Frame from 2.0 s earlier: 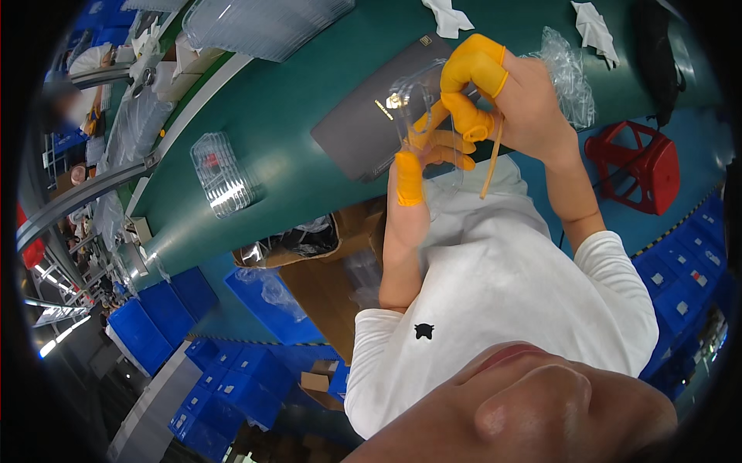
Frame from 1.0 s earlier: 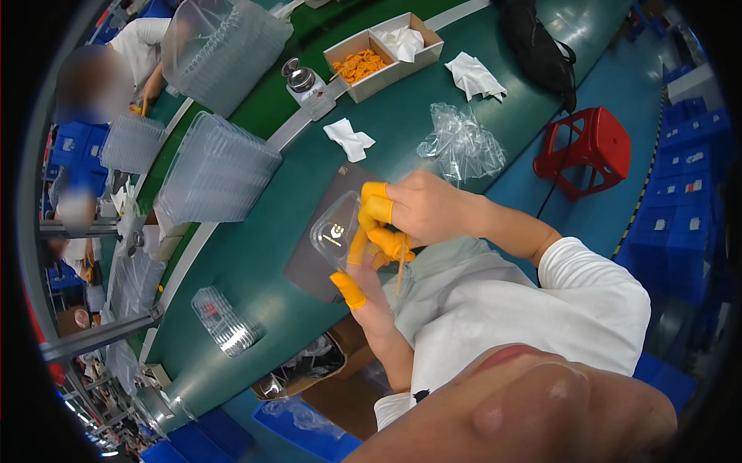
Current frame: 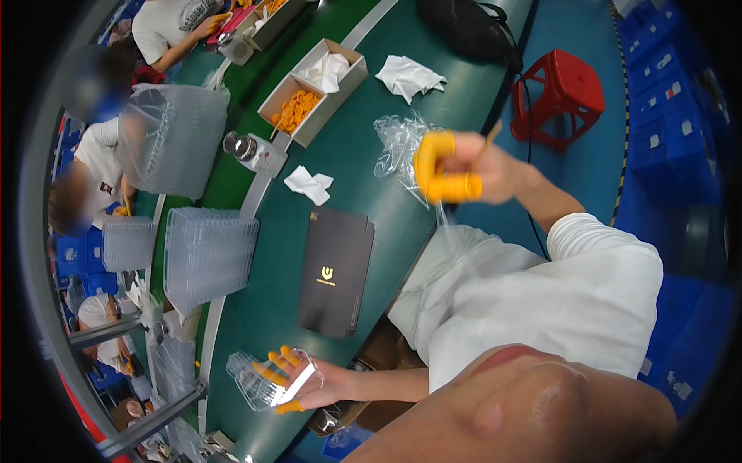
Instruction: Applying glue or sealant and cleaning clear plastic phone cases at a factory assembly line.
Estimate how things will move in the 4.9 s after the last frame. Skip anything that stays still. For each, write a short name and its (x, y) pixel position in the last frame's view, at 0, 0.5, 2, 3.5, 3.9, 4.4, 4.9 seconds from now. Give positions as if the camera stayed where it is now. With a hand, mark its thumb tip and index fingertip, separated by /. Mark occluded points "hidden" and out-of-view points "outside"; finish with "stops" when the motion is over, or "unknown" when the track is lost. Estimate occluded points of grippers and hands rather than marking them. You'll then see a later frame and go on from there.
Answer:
clear plastic phone case: (284, 380) (291, 341) (313, 320) (359, 283) (360, 283) (355, 283) (352, 266)
thin wooden stick: (483, 148) (421, 100) (423, 79) hidden hidden (326, 218) (330, 191)
clear protective film: (454, 241) (430, 155) (427, 143) (426, 143) hidden hidden hidden
left hand: (274, 405)/(256, 364) (276, 371)/(271, 318) (296, 362)/(302, 290) (318, 315)/(368, 247) (323, 316)/(376, 247) (313, 314)/(359, 250) (288, 310)/(341, 238)
right hand: (435, 196)/(424, 183) (434, 118)/(433, 105) (420, 112)/(405, 92) (426, 118)/(426, 109) (436, 106)/(434, 93) (347, 221)/(337, 224) (340, 198)/(331, 206)

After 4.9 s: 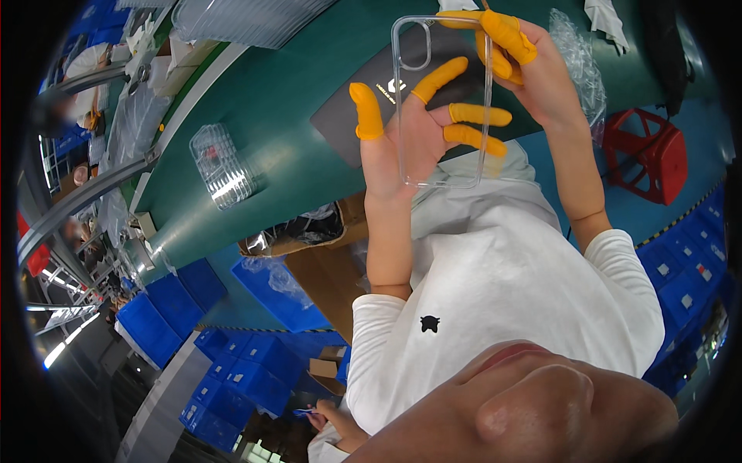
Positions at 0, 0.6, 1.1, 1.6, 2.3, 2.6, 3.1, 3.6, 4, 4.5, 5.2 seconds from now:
clear plastic phone case: (442, 100) (487, 46) (502, 21) (431, 48) (208, 169) (215, 160) (217, 160) (220, 159) (218, 163) stops
thin wooden stick: (489, 14) outside outside outside outside outside outside outside outside hidden hidden
left hand: (338, 93)/(458, 62) (510, 137)/(370, 59) (506, 108)/(380, 40) (446, 108)/(324, 77) (236, 178)/(189, 205) (240, 172)/(194, 195) (243, 171)/(202, 194) (244, 172)/(211, 194) (245, 177)/(210, 195) (231, 29)/(159, 17) (353, 7)/outside
right hand: (496, 28)/(474, 27) outside/(581, 4) (580, 7)/outside (532, 15)/outside (536, 1)/outside (533, 0)/outside outside (532, 2)/outside (529, 4)/outside (508, 14)/(509, 16) (519, 15)/(504, 10)

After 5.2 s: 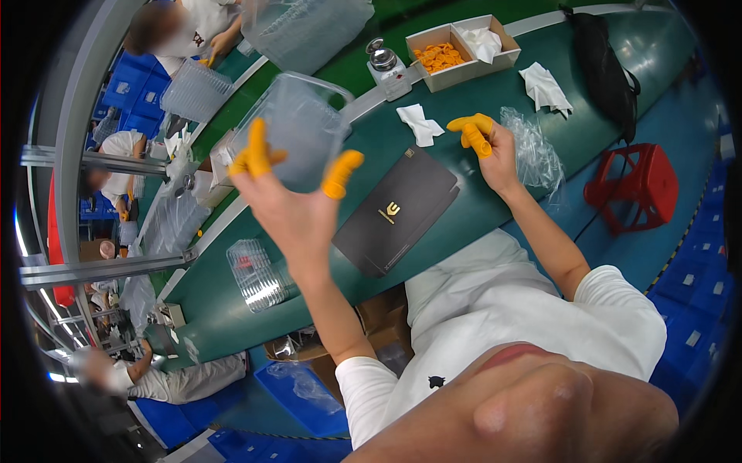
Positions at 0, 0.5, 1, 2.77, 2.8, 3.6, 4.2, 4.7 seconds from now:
clear plastic phone case: (290, 133) (442, 226) (441, 234) (413, 231) (412, 229) (411, 221) (413, 232) (374, 240)
thin wooden stick: hidden (491, 157) (533, 167) (447, 237) (440, 239) (455, 262) (447, 197) (450, 275)
left hand: (350, 161)/(267, 130) (433, 236)/(427, 208) (376, 234)/(468, 196) (374, 246)/(415, 192) (380, 246)/(413, 194) (430, 235)/(426, 211) (392, 250)/(404, 193) (331, 250)/(380, 196)
right hand: (468, 130)/(458, 129) (444, 173)/(431, 165) (536, 135)/(469, 136) (422, 199)/(411, 186) (420, 202)/(408, 187) (420, 225)/(407, 207) (403, 211)/(402, 197) (421, 264)/(413, 250)

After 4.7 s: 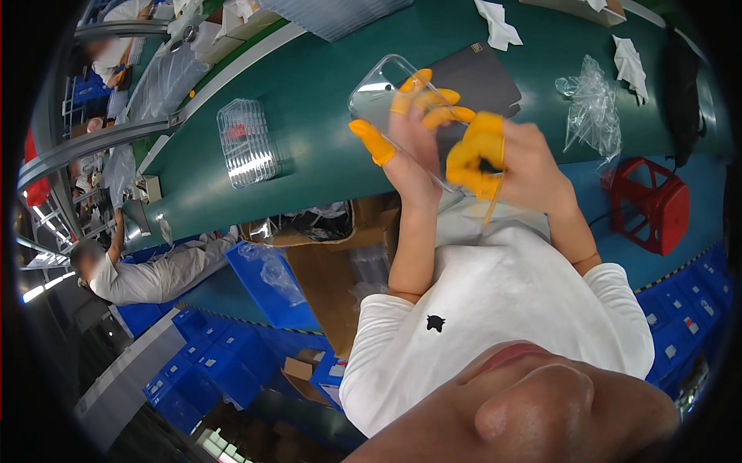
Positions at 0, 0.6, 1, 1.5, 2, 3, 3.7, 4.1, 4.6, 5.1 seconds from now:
clear plastic phone case: (415, 127) (457, 125) (417, 117) (416, 125) (479, 108) (499, 149) stops
thin wooden stick: (494, 201) (486, 180) (669, 171) (630, 90) (556, 114) (633, 92) (585, 113) (597, 121) (603, 104) (584, 119)
clear protective film: (417, 130) (459, 128) (582, 158) (596, 123) hidden hidden hidden hidden hidden hidden
left hand: (357, 124)/(435, 78) (399, 129)/(458, 83) (334, 125)/(430, 69) (401, 156)/(414, 85) (522, 141)/(448, 79) (441, 125)/(538, 145) (461, 147)/(528, 131) (490, 150)/(528, 139) (467, 146)/(524, 134) (469, 138)/(518, 131)
right hand: (462, 175)/(461, 156) (476, 140)/(470, 124) (659, 148)/(655, 131) (624, 100)/(629, 83) (534, 124)/(531, 85) (633, 66)/(598, 49) (535, 61)/(539, 74) (539, 74)/(546, 62) (576, 79)/(566, 66) (550, 121)/(556, 111)

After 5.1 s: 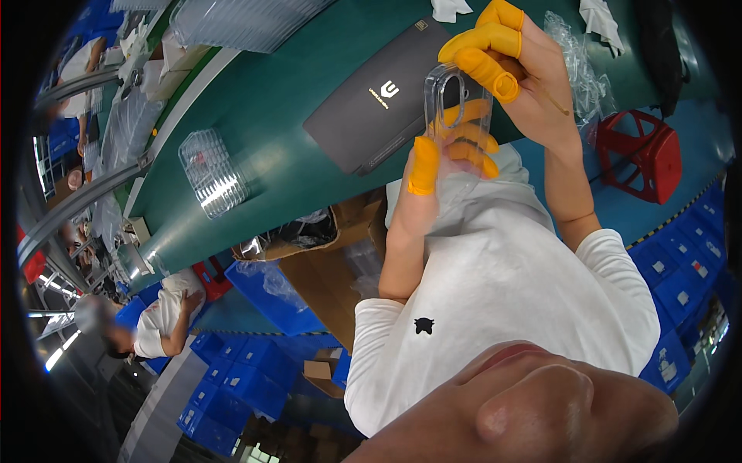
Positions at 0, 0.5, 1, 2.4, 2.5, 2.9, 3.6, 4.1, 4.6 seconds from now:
clear plastic phone case: (457, 139) (452, 138) (447, 131) (296, 146) (305, 140) (316, 140) (391, 125) (412, 130) (440, 67)
thin wooden stick: (543, 93) (541, 82) (533, 149) (568, 46) (571, 50) (614, 48) (570, 15) (440, 21) hidden
clear protective film: hidden (452, 138) (454, 123) (555, 83) (555, 83) hidden hidden hidden hidden
left hand: (416, 134)/(478, 109) (406, 137)/(475, 109) (413, 127)/(465, 103) (244, 188)/(298, 96) (252, 185)/(309, 93) (262, 180)/(323, 92) (323, 134)/(437, 97) (328, 129)/(443, 97) (481, 176)/(316, 113)
right hand: (501, 102)/(505, 90) (506, 126)/(506, 112) (474, 91)/(473, 58) (567, 56)/(576, 43) (570, 61)/(574, 45) (608, 67)/(603, 38) (550, 48)/(539, 22) (444, 49)/(429, 53) outside/(489, 10)

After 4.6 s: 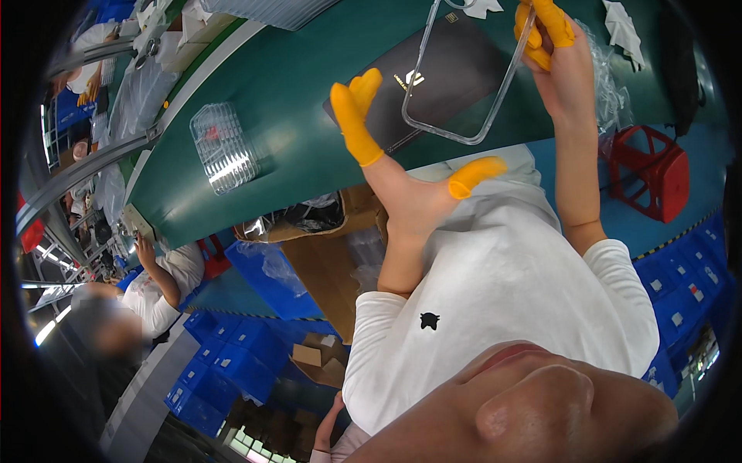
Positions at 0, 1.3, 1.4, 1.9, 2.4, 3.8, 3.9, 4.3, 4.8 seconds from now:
clear plastic phone case: (470, 60) (430, 51) (423, 52) (437, 59) (447, 65) (204, 162) (207, 161) (211, 157) (214, 151)
thin wooden stick: hidden hidden hidden (534, 127) (608, 107) (639, 51) (634, 50) (630, 46) hidden
left hand: (503, 171)/(344, 90) (454, 117)/(318, 76) (450, 116)/(307, 82) (474, 120)/(325, 85) (471, 131)/(330, 88) (234, 168)/(189, 207) (238, 165)/(192, 201) (239, 161)/(195, 194) (240, 160)/(195, 188)
right hand: outside/(522, 10) (527, 1)/outside (551, 24)/(530, 10) (494, 116)/(493, 92) (585, 111)/(566, 79) (633, 34)/(615, 9) (632, 35)/(614, 10) (626, 32)/(610, 11) (626, 39)/(617, 19)

